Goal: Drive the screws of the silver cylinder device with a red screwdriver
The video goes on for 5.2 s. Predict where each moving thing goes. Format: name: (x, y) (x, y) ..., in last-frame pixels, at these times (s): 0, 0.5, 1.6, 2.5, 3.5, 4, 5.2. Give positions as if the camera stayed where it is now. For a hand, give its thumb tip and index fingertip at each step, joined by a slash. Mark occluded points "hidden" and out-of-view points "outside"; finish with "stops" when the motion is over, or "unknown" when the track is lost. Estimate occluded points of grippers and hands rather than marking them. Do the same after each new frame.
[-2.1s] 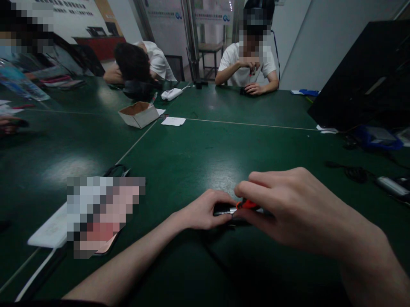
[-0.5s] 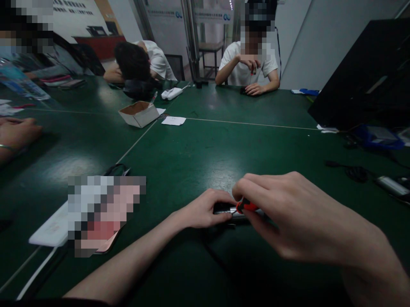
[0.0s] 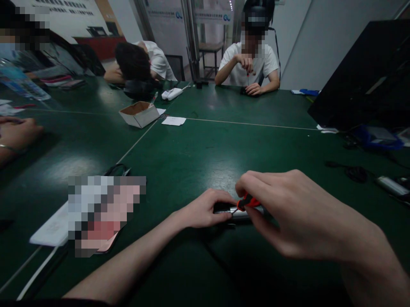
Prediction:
red and black screwdriver: (247, 203) (250, 202) (244, 201) (245, 205) (243, 198) (244, 191) (243, 192)
silver cylinder device with cord: (238, 213) (234, 213) (230, 209) (239, 214) (239, 207) stops
left hand: (234, 217)/(243, 209) (233, 219)/(241, 213) (238, 217)/(240, 212) (234, 230)/(241, 209) (234, 215)/(238, 205) (232, 208)/(234, 208) unknown
right hand: (253, 213)/(250, 210) (243, 206)/(246, 201) (237, 208)/(247, 205) (248, 211)/(244, 209) (250, 201)/(242, 201) (247, 198)/(242, 193) (242, 201)/(241, 193)

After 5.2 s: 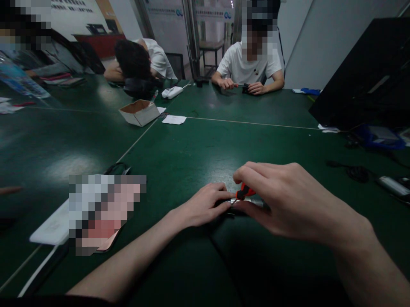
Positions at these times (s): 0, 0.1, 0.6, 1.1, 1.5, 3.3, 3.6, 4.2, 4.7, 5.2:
red and black screwdriver: (244, 192) (244, 192) (246, 193) (245, 195) (249, 194) (241, 197) (248, 182) (242, 196) (243, 194) (245, 182)
silver cylinder device with cord: (241, 205) (241, 205) (241, 205) (243, 203) (238, 205) (242, 205) (231, 209) (235, 208) (242, 202) (241, 203)
right hand: (243, 200)/(242, 193) (248, 200)/(242, 194) (248, 198)/(247, 195) (242, 203)/(247, 198) (238, 199)/(251, 195) (233, 212)/(237, 204) (237, 198)/(235, 201) (234, 198)/(241, 196) (240, 200)/(237, 191) (245, 192)/(237, 177)

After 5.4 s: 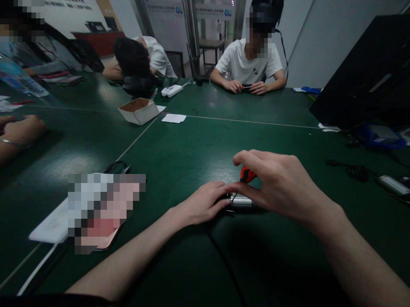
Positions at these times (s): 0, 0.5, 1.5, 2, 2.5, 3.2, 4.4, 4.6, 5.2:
red and black screwdriver: (245, 177) (241, 172) (242, 170) (241, 169) (234, 168) (237, 161) (244, 160) (238, 159) (247, 161)
right hand: (230, 186)/(237, 170) (237, 181)/(236, 156) (235, 176)/(236, 158) (234, 176)/(233, 164) (240, 164)/(223, 152) (242, 157)/(229, 143) (234, 159)/(243, 144) (241, 156)/(233, 143) (236, 158)/(247, 145)

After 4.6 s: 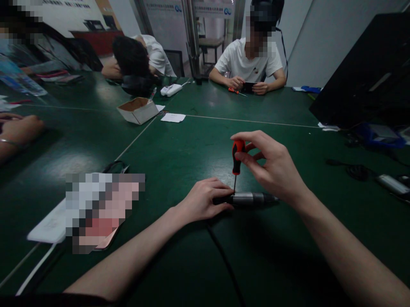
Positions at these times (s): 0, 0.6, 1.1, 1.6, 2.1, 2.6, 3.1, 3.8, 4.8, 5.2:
red and black screwdriver: (238, 159) (246, 160) (245, 159) (241, 156) (246, 158) (241, 157) (246, 157) stops
right hand: (241, 156)/(232, 142) (235, 157)/(246, 144) (237, 156)/(247, 144) (241, 154)/(236, 140) (236, 155)/(246, 142) (242, 155)/(234, 138) (236, 155)/(246, 139) (239, 154)/(246, 140) (244, 153)/(242, 144) (238, 156)/(240, 139)

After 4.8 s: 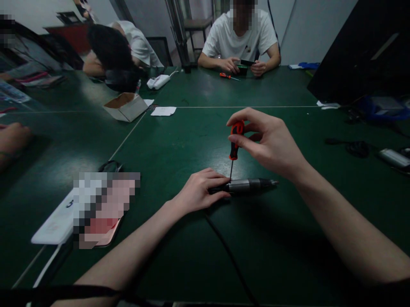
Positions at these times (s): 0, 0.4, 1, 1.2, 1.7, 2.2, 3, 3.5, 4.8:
right hand: (231, 138)/(228, 129) (226, 142)/(226, 124) (227, 139)/(235, 123) (232, 137)/(223, 122) (230, 136)/(233, 122) (232, 133)/(240, 119) stops

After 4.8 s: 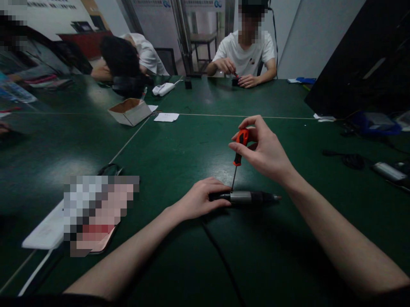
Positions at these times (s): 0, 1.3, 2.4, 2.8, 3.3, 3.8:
red and black screwdriver: (240, 150) (239, 151) (243, 146) (236, 176) (234, 183) (237, 177)
right hand: (231, 145)/(239, 131) (230, 147)/(239, 131) (239, 148)/(231, 143) (230, 186)/(232, 186) (233, 189)/(234, 193) (234, 182)/(235, 185)

